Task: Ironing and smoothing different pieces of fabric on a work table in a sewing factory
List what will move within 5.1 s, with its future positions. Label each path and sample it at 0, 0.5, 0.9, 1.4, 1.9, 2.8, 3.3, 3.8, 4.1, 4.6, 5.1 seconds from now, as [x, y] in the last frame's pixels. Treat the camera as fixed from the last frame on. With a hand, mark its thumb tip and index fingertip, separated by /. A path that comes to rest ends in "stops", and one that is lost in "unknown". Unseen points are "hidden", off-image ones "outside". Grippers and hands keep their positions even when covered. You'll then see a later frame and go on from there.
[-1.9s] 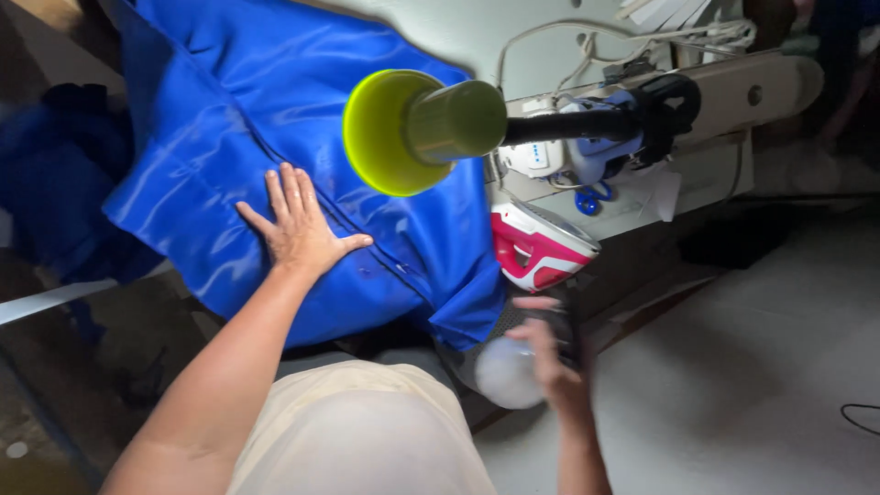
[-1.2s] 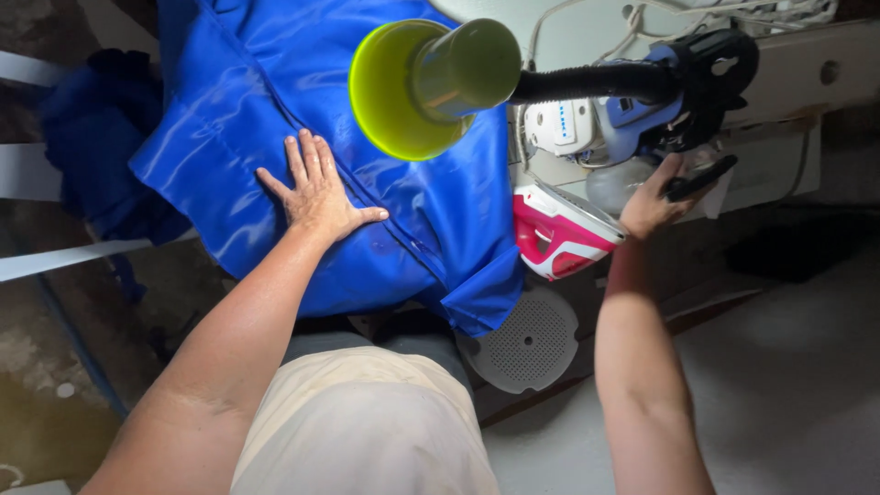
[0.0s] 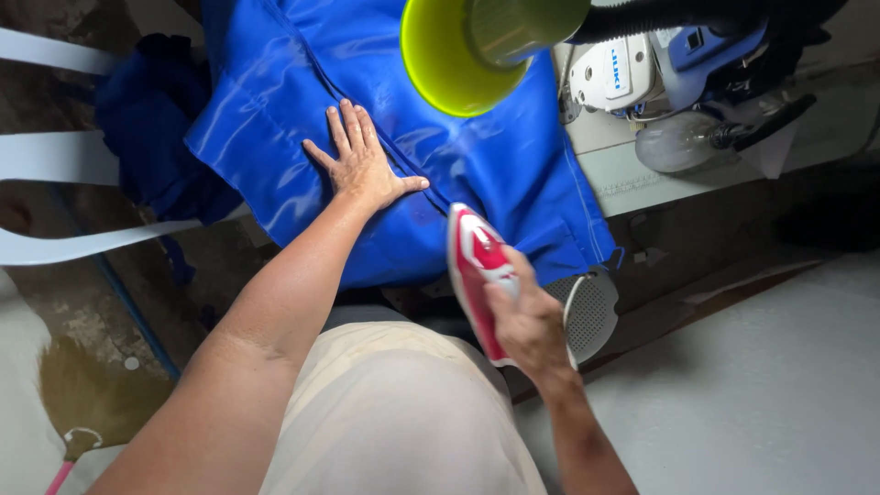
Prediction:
pink and white clothes iron: [487, 285] [487, 264] [571, 331] [665, 283] [650, 294] [508, 308] [457, 236] [432, 199] [430, 192] [404, 161] [433, 196]
left hand: [427, 187]/[359, 111] [428, 183]/[359, 109] [430, 181]/[357, 108] [423, 181]/[368, 104] [611, 288]/[656, 227] [428, 226]/[436, 195] [403, 192]/[407, 161] [366, 150]/[368, 119] [352, 136]/[351, 102] [331, 119]/[339, 92] [379, 132]/[343, 92]
right hand: [500, 288]/[512, 250] [488, 259]/[493, 230] [589, 332]/[603, 300] [721, 263]/[675, 299] [700, 274]/[668, 283] [511, 289]/[511, 263] [453, 225]/[455, 197] [419, 186]/[425, 160] [414, 181]/[421, 155] [385, 150]/[396, 123] [417, 184]/[426, 155]

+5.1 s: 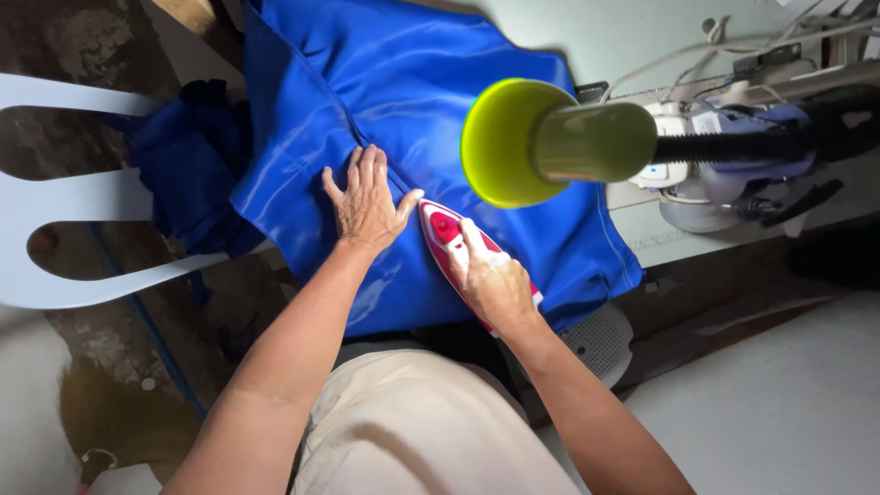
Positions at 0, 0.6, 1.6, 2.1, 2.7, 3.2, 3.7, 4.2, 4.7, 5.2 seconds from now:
pink and white clothes iron: [470, 263] [455, 244] [450, 234] [499, 292] [443, 236] [439, 240] [443, 240] [440, 231] [442, 228] [462, 257]
left hand: [414, 191]/[382, 154] [383, 177]/[380, 153] [390, 170]/[377, 156] [417, 196]/[374, 153] [365, 174]/[377, 156] [369, 179]/[381, 157] [368, 180]/[382, 159] [361, 179]/[378, 157] [390, 171]/[377, 157] [398, 187]/[372, 155]
right hand: [455, 250]/[462, 219] [438, 231]/[444, 202] [423, 210]/[434, 184] [489, 280]/[493, 250] [427, 213]/[440, 187] [443, 231]/[464, 222] [431, 215]/[435, 189] [423, 212]/[430, 185] [417, 207]/[431, 178] [449, 244]/[452, 214]

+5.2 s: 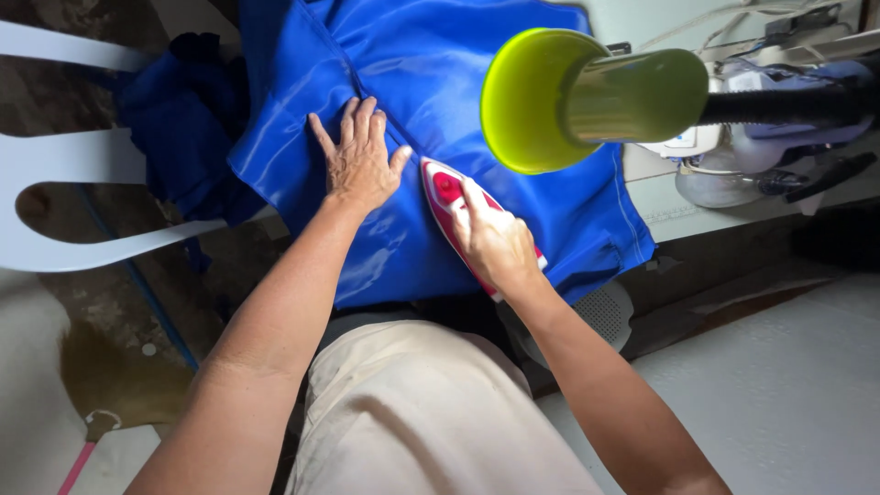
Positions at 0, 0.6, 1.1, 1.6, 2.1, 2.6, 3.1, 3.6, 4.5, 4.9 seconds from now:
pink and white clothes iron: [473, 226] [455, 196] [477, 230] [464, 213] [527, 293] [466, 214] [444, 184] [441, 183] [465, 219] [500, 260]
left hand: [407, 152]/[380, 117] [394, 138]/[385, 120] [405, 151]/[384, 121] [398, 136]/[386, 123] [434, 171]/[385, 119] [369, 136]/[382, 118] [361, 131]/[378, 115] [353, 128]/[374, 105] [395, 128]/[376, 105] [439, 170]/[381, 110]
right hand: [459, 212]/[463, 180] [434, 175]/[443, 145] [458, 211]/[462, 183] [443, 189]/[449, 164] [521, 282]/[522, 250] [443, 195]/[449, 165] [419, 164]/[428, 136] [414, 158]/[424, 130] [442, 192]/[450, 166] [484, 241]/[491, 211]

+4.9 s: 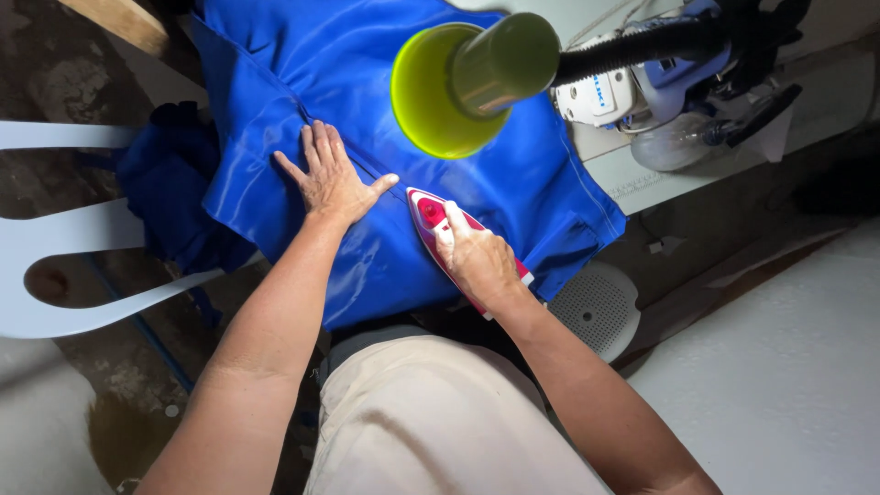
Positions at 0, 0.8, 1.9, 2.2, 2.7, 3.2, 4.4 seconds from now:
pink and white clothes iron: [462, 249] [425, 220] [457, 245] [489, 274] [442, 232] [392, 192] [461, 246]
left hand: [393, 176]/[330, 131] [325, 147]/[319, 118] [390, 183]/[356, 138] [430, 245]/[414, 189] [366, 195]/[342, 145] [325, 165]/[322, 132] [372, 170]/[326, 133]
right hand: [441, 233]/[446, 205] [399, 201]/[404, 176] [435, 227]/[440, 202] [474, 263]/[475, 233] [418, 220]/[420, 194] [360, 164]/[369, 137] [440, 232]/[444, 206]

